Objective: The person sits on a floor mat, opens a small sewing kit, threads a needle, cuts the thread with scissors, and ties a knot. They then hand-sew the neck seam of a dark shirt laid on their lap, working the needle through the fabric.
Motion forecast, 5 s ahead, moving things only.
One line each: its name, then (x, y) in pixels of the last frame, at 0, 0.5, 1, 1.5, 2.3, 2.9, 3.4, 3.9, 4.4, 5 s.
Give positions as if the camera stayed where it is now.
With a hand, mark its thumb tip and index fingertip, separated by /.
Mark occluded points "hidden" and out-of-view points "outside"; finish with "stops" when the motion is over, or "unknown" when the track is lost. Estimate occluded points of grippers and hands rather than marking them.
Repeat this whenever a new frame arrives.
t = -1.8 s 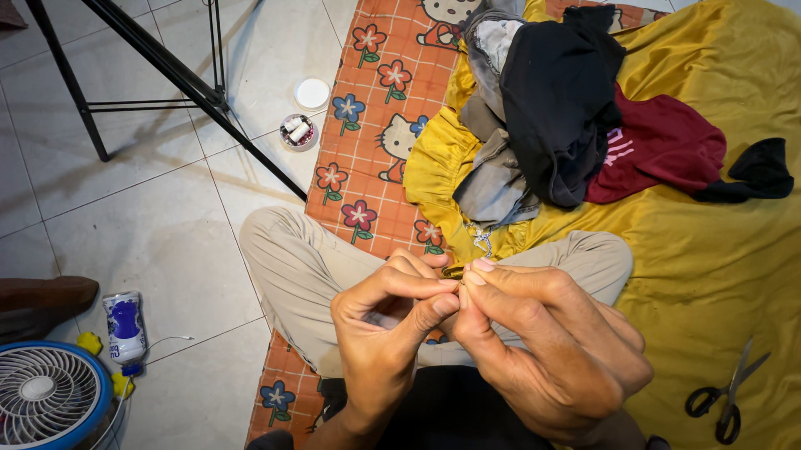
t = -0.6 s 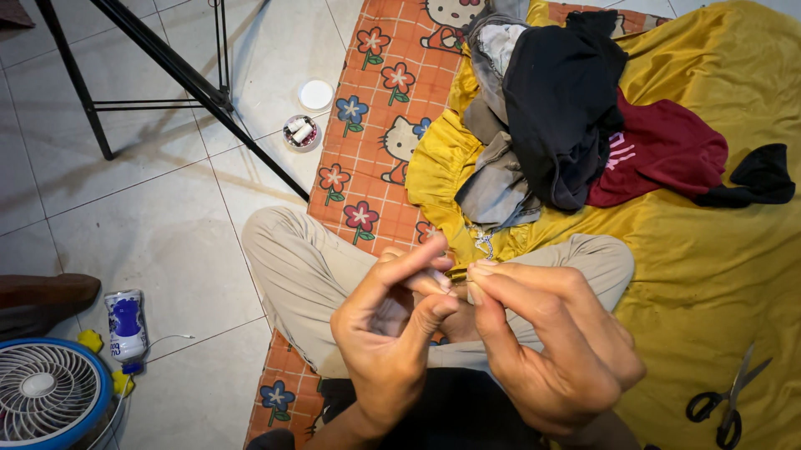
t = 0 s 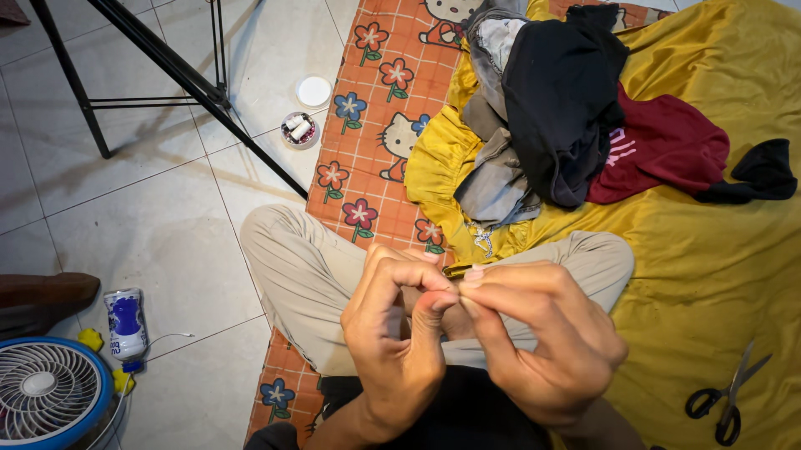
black-handled scissors: (731, 391) (731, 391) (731, 391) (731, 391) (731, 391) (731, 391) (728, 400) (727, 407) (691, 365) (619, 280)
sewing needle: (458, 289) (473, 295) (466, 296) (462, 291) hidden hidden hidden hidden hidden hidden
left hand: (453, 282)/(438, 286) (460, 290)/(454, 286) (458, 298)/(454, 288) (456, 293)/(453, 284) (435, 266)/(435, 263) (490, 268)/(489, 270) (501, 230)/(498, 234) (381, 193)/(384, 194) (328, 202)/(332, 198) (390, 206)/(391, 220)
right hand: (475, 289)/(484, 283) (494, 295)/(504, 284) (479, 292)/(493, 284) (473, 288)/(489, 280) (494, 286)/(498, 283) (551, 267)/(536, 231) (693, 395)/(710, 394) (722, 403)/(725, 414) (685, 320)/(681, 328) (599, 301)/(576, 283)

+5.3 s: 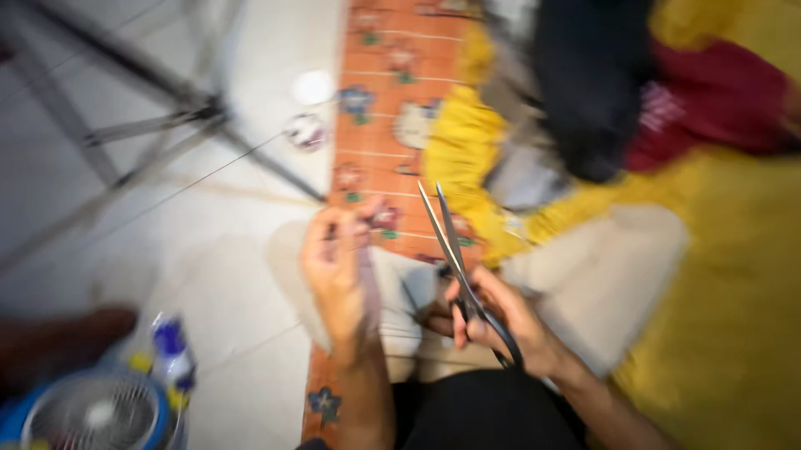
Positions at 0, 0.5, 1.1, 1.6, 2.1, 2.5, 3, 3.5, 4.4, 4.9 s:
black-handled scissors: (463, 281) (347, 237) (372, 202) (425, 217) (309, 216) (273, 193) (278, 186) (273, 190) (281, 197) (280, 187)
thin sewing thread: hidden hidden hidden hidden (286, 185) (267, 167) (271, 162) (271, 164) (250, 154) (249, 153)
left hand: (350, 220)/(357, 227) (253, 197)/(268, 198) (253, 193)/(267, 192) (328, 203)/(337, 201) (264, 182)/(276, 183) (252, 170)/(267, 170) (255, 166)/(270, 165) (255, 169)/(267, 167) (240, 161)/(249, 162) (238, 151)/(243, 157)
right hand: (471, 323)/(453, 297) (363, 268)/(359, 249) (372, 226)/(373, 208) (424, 235)/(422, 216) (333, 242)/(326, 226) (294, 212)/(296, 198) (287, 203)/(296, 190) (281, 203)/(291, 194) (297, 209)/(295, 208) (323, 195)/(297, 212)

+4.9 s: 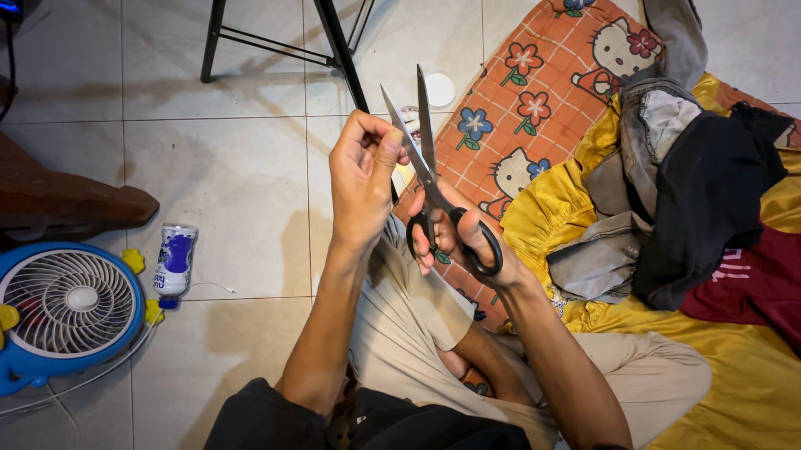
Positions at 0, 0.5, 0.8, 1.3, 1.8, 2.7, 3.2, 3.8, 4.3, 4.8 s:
black-handled scissors: (431, 188) (431, 182) (432, 187) (481, 217) (487, 222) (502, 236) stops
thin sewing thread: (405, 136) (417, 144) (416, 141) hidden hidden hidden hidden hidden (647, 425) (643, 415)
left hand: (399, 130)/(396, 137) (411, 139)/(406, 146) (407, 136)/(405, 143) (409, 147)/(412, 150) (472, 199)/(469, 201) (490, 261)/(488, 257) (504, 267)/(498, 263) (592, 346)/(587, 341) (641, 428)/(631, 421) (631, 407)/(624, 398)
right hand: (480, 220)/(414, 211) (470, 209)/(410, 178) (464, 214)/(416, 194) (461, 236)/(492, 213) (481, 242)/(490, 215) outside unknown

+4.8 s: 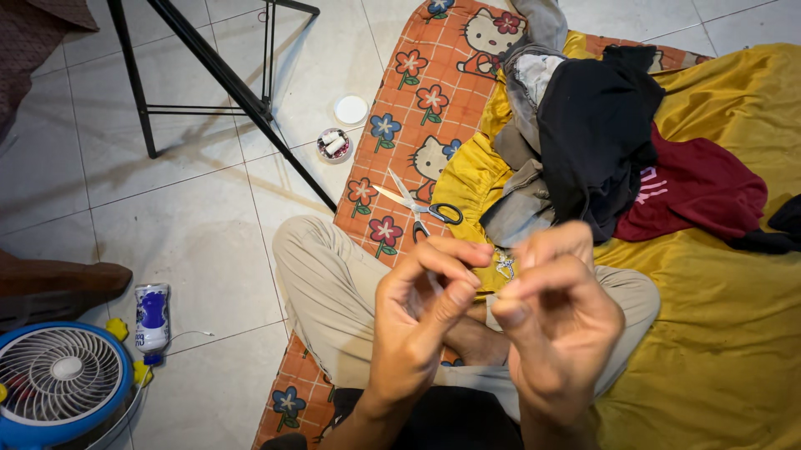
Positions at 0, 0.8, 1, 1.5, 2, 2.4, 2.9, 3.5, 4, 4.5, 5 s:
sewing needle: (492, 295) (492, 294) (489, 294) (484, 292) (494, 302) (489, 306) (480, 312) (484, 316) (484, 311) (482, 308) (483, 303)
thin sewing thread: (481, 290) (485, 289) (472, 279) (478, 290) (479, 304) (480, 306) (477, 309) (481, 312) (482, 310) (481, 307) (480, 304)
left hand: (469, 286)/(466, 283) (479, 285)/(473, 282) (473, 287)/(465, 285) (473, 300)/(473, 299) (474, 302)/(471, 300) (476, 305)/(476, 303) (477, 308)/(477, 307) (478, 313)/(479, 312) (479, 310)/(477, 309) stops
right hand: (496, 294)/(517, 292) (489, 303)/(509, 295) (480, 330)/(522, 276) (474, 307)/(498, 292) (501, 305)/(522, 294) (491, 298)/(515, 295) (483, 310)/(501, 301) (486, 313)/(504, 303) (489, 307)/(506, 301) (486, 306)/(505, 298) (481, 301)/(503, 296)

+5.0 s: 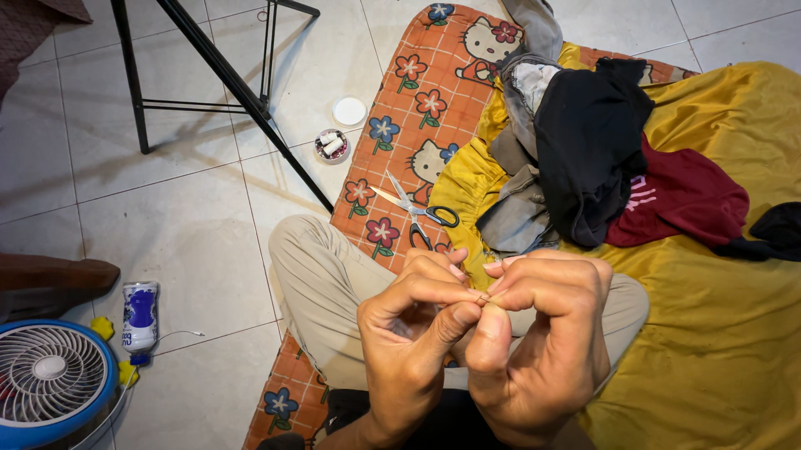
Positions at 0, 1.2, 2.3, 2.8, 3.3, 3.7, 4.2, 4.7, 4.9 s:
sewing needle: (487, 299) (484, 291) (482, 288) (481, 289) (480, 282) (491, 271) (499, 263) (473, 253) (466, 253)
thin sewing thread: (482, 301) (480, 294) (479, 292) (478, 293) (480, 289) (491, 281) (502, 259) (469, 245) (441, 228)
left hand: (479, 307)/(475, 303) (477, 299)/(471, 297) (480, 300)/(473, 295) (478, 300)/(474, 295) (482, 294)/(475, 283) (492, 290)/(484, 277) (491, 272)/(489, 248) (459, 232)/(455, 228) (401, 197)/(403, 207)
right hand: (486, 297)/(507, 293) (481, 288)/(503, 285) (488, 281)/(504, 280) (487, 283)/(504, 279) (488, 285)/(499, 276) (496, 277)/(502, 272) (497, 274)/(504, 264) (481, 263)/(486, 253) (474, 261)/(477, 255)

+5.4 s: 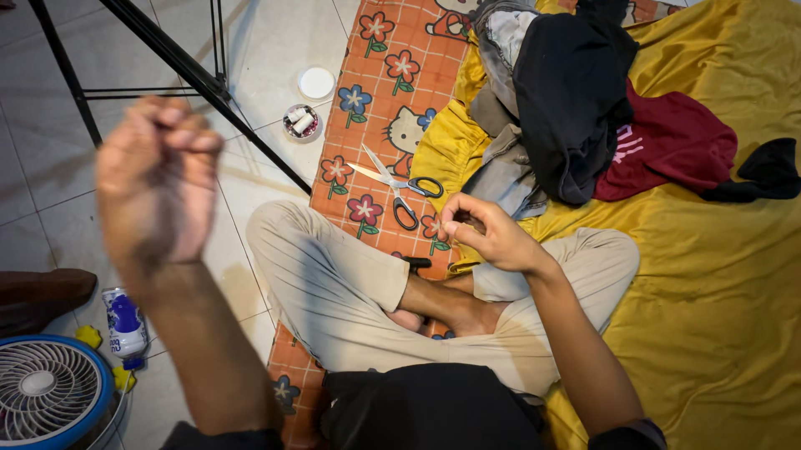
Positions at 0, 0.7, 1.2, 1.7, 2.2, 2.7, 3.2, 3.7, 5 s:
sewing needle: (442, 226) (457, 215) (430, 204) (436, 172) (447, 175) (458, 186) (460, 188) (474, 185) (460, 173)
thin sewing thread: (307, 171) (229, 151) (333, 154) (440, 164) (442, 180) (455, 191) (458, 194) (441, 180) (388, 153)
left hand: (137, 120)/(158, 129) outside/(19, 109) (214, 99)/(226, 118) (433, 161)/(415, 152) (442, 192)/(444, 170) (452, 195)/(446, 188) (463, 199)/(459, 183) (402, 176)/(399, 168) (301, 128)/(307, 122)
right hand: (446, 226)/(446, 227) (457, 215)/(460, 213) (436, 205)/(441, 192) (439, 183)/(442, 164) (460, 179)/(459, 173) (470, 191)/(465, 174) (469, 183)/(478, 150) (483, 190)/(485, 183) (470, 172)/(475, 166)

